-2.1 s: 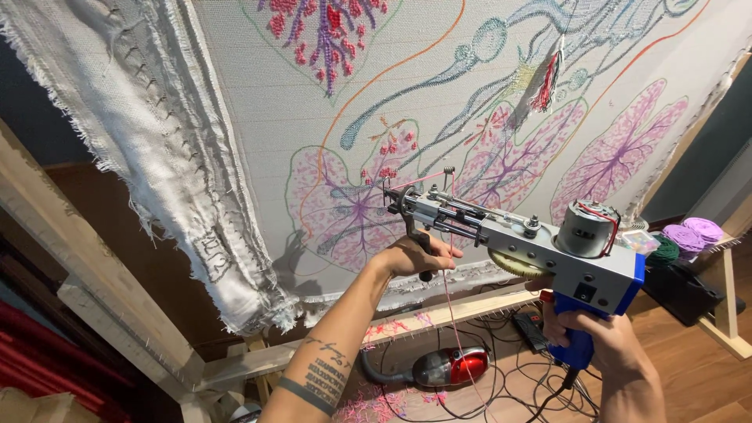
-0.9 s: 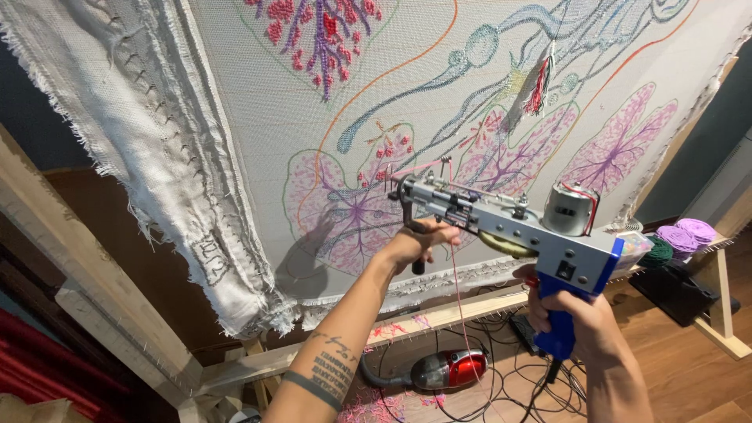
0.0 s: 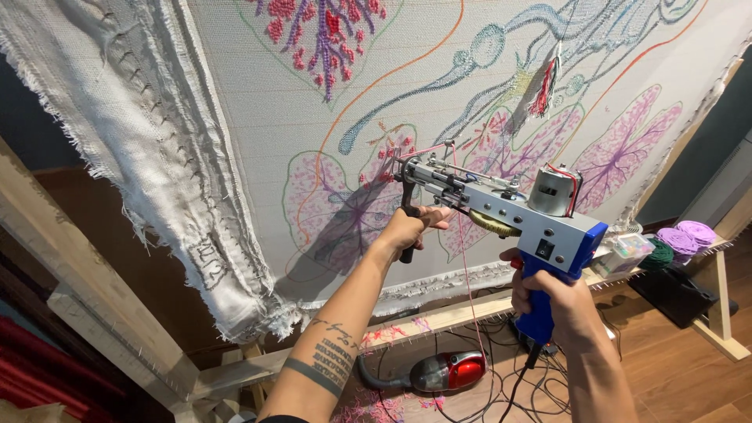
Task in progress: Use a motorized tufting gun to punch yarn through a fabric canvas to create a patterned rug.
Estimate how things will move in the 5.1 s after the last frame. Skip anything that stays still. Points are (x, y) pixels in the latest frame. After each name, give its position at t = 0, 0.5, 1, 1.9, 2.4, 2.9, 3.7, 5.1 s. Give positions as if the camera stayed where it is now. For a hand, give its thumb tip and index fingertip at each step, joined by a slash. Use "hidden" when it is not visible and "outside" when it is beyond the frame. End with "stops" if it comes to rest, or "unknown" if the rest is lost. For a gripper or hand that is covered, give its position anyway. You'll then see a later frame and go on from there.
blue and silver tufting gun: (521, 219) (496, 202) (477, 198) (498, 193) (551, 214) (566, 216) (547, 231) (527, 220)
pink yarn strand: (463, 247) (457, 239) (445, 228) (438, 218) (463, 234) (461, 236) (449, 258) (446, 244)
left hand: (445, 212)/(444, 220) (435, 197)/(430, 199) (427, 190)/(426, 193) (442, 184)/(440, 180) (469, 207)/(473, 212) (474, 216)/(472, 222) (455, 240)/(458, 243) (455, 212)/(456, 218)
right hand: (527, 285)/(506, 259) (497, 262)/(488, 245) (476, 249)/(479, 267) (496, 248)/(498, 241) (568, 276)/(536, 245) (584, 289)/(568, 238) (570, 300)/(538, 267) (539, 283)/(513, 255)

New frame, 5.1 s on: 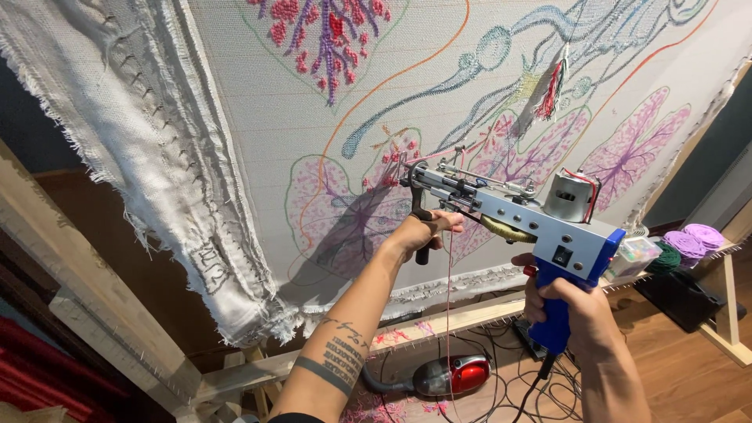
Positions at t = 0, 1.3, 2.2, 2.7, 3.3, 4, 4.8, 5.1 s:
blue and silver tufting gun: (532, 226) (486, 202) (552, 223) (578, 224) (566, 237) (561, 241) stops
pink yarn strand: (450, 249) (446, 226) (480, 232) (483, 239) (478, 250) (460, 264) (467, 259) (468, 260)
left hand: (459, 217)/(460, 223) (437, 193)/(432, 193) (472, 215)/(478, 213) (483, 220)/(484, 221) (475, 229)/(483, 223) (465, 249)/(464, 252) (468, 236)/(473, 234) (467, 237)/(472, 235)
right hand: (546, 291)/(518, 262) (485, 256)/(475, 239) (567, 286)/(538, 252) (593, 298)/(561, 254) (589, 310)/(553, 272) (586, 314)/(550, 276) (579, 308)/(545, 276) (578, 307)/(547, 279)

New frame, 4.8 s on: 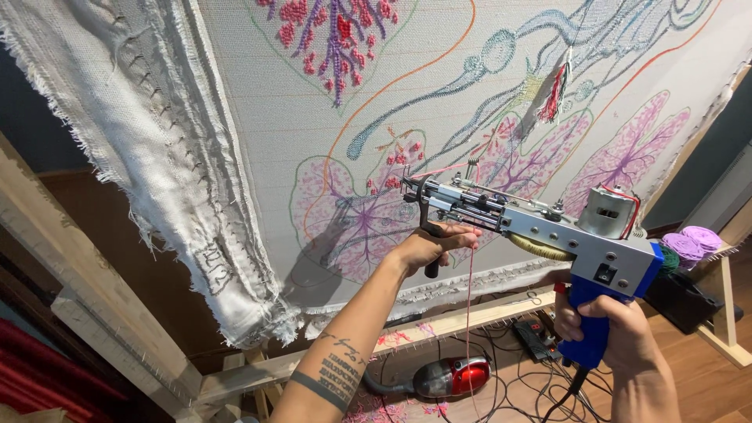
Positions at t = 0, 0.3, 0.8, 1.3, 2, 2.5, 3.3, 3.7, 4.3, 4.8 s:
blue and silver tufting gun: (562, 240) (562, 241) (555, 233) (537, 227) (491, 214) (475, 208) (539, 223) (569, 232) (559, 240) (555, 242)
pink yarn strand: (471, 261) (472, 262) (473, 252) (467, 245) (445, 233) (440, 227) (474, 235) (482, 243) (475, 256) (466, 259)
left hand: (473, 238)/(477, 236) (472, 239)/(476, 237) (471, 228)/(472, 231) (462, 218)/(464, 224) (435, 202)/(434, 203) (419, 190)/(409, 210) (468, 213)/(476, 213) (485, 217)/(491, 222) (474, 232)/(481, 230) (467, 233)/(476, 235)
right hand: (585, 310)/(550, 278) (584, 309)/(552, 281) (568, 298)/(538, 268) (551, 290)/(523, 262) (495, 272)/(489, 261) (483, 267)/(484, 280) (555, 285)/(535, 249) (586, 301)/(557, 256) (578, 306)/(547, 272) (572, 304)/(544, 278)

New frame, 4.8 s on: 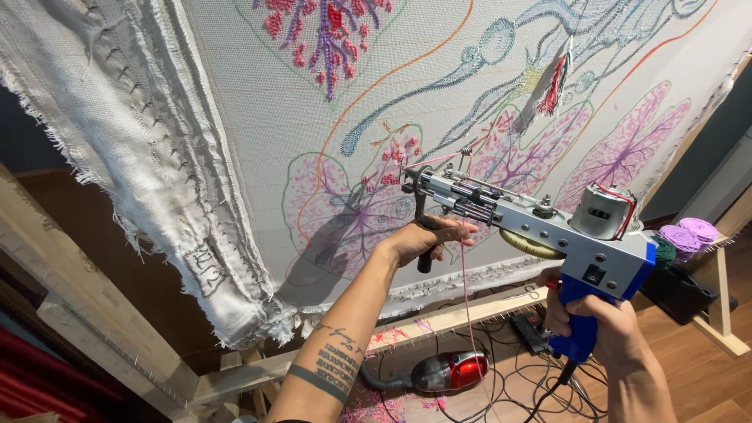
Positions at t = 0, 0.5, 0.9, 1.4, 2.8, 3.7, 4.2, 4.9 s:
blue and silver tufting gun: (555, 241) (553, 243) (556, 244) (558, 246) (506, 220) (480, 206) (486, 201) (560, 232)
pink yarn strand: (463, 258) (466, 261) (465, 262) (479, 264) (462, 243) (441, 137) (440, 130) (500, 241)
left hand: (464, 232)/(473, 233) (465, 233)/(472, 237) (466, 234)/(472, 238) (463, 236)/(470, 238) (442, 205)/(440, 210) (424, 190)/(426, 194) (429, 182)/(428, 191) (479, 219)/(489, 215)
right hand: (573, 305)/(543, 278) (575, 313)/(545, 282) (579, 317)/(546, 283) (582, 315)/(541, 272) (514, 284)/(503, 260) (478, 256)/(473, 240) (489, 257)/(483, 236) (579, 303)/(559, 267)

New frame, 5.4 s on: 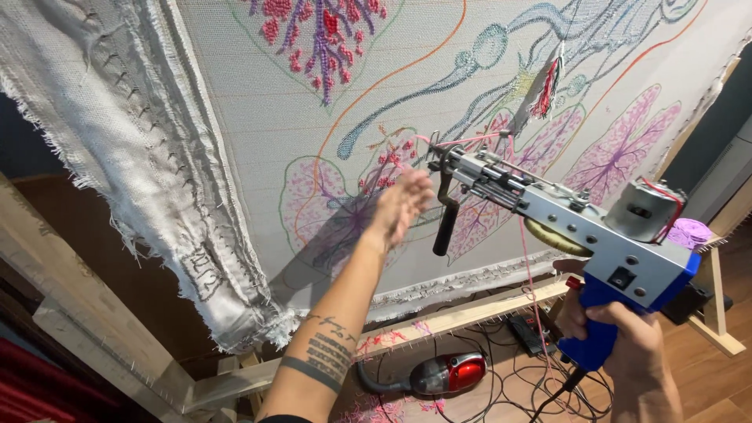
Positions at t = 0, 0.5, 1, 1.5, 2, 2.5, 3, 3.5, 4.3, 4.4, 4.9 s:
blue and silver tufting gun: (579, 237) (582, 247) (543, 272) (541, 280) (552, 282) (545, 279) (547, 247) (542, 229) (542, 234) (542, 234) (535, 229)
pink yarn strand: (524, 249) (517, 259) (474, 298) (461, 322) (453, 332) (470, 315) (477, 281) (491, 264) stops
left hand: (410, 168)/(428, 177) (428, 220)/(435, 213) (453, 282)/(459, 265) (456, 313)/(461, 310) (469, 320)/(466, 320) (465, 304)/(461, 291) (444, 247)/(435, 271) (444, 223)/(432, 249) (444, 223)/(432, 250) (444, 223)/(431, 250) (440, 221)/(431, 244)
right hand: (592, 314)/(574, 270) (597, 326)/(571, 278) (588, 335)/(554, 303) (600, 331)/(554, 308) (610, 337)/(558, 311) (599, 334)/(567, 306) (583, 309)/(548, 283) (564, 296)/(544, 264) (566, 301)/(539, 267) (567, 301)/(541, 266) (559, 297)/(534, 264)

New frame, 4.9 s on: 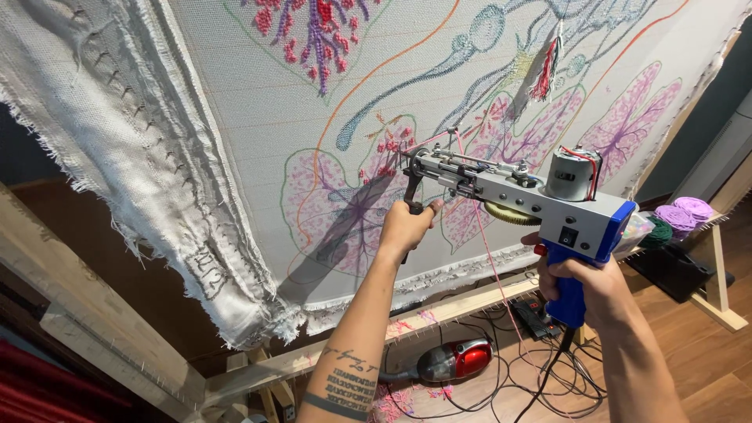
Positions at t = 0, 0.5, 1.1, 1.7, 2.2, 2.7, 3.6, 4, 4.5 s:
blue and silver tufting gun: (532, 208) (516, 198) (478, 193) (483, 187) (512, 187) (567, 212) (493, 220) (378, 289) (361, 295)
pink yarn strand: (486, 244) (482, 237) (432, 129) (435, 121) (452, 215) (473, 234) (453, 335) (303, 278) (283, 305)
left hand: (438, 204)/(429, 228) (428, 197)/(419, 221) (408, 187)/(400, 206) (411, 178)/(403, 199) (442, 184)/(435, 184) (477, 216)/(489, 212) (404, 236)/(424, 235) (323, 323)/(344, 327) (311, 345)/(322, 345)
right hand: (557, 273)/(532, 242) (533, 263)/(513, 236) (480, 248)/(475, 243) (483, 241)/(480, 238) (520, 252)/(515, 236) (595, 288)/(562, 246) (579, 268)/(518, 214) (418, 161)/(417, 158) (411, 147)/(409, 151)

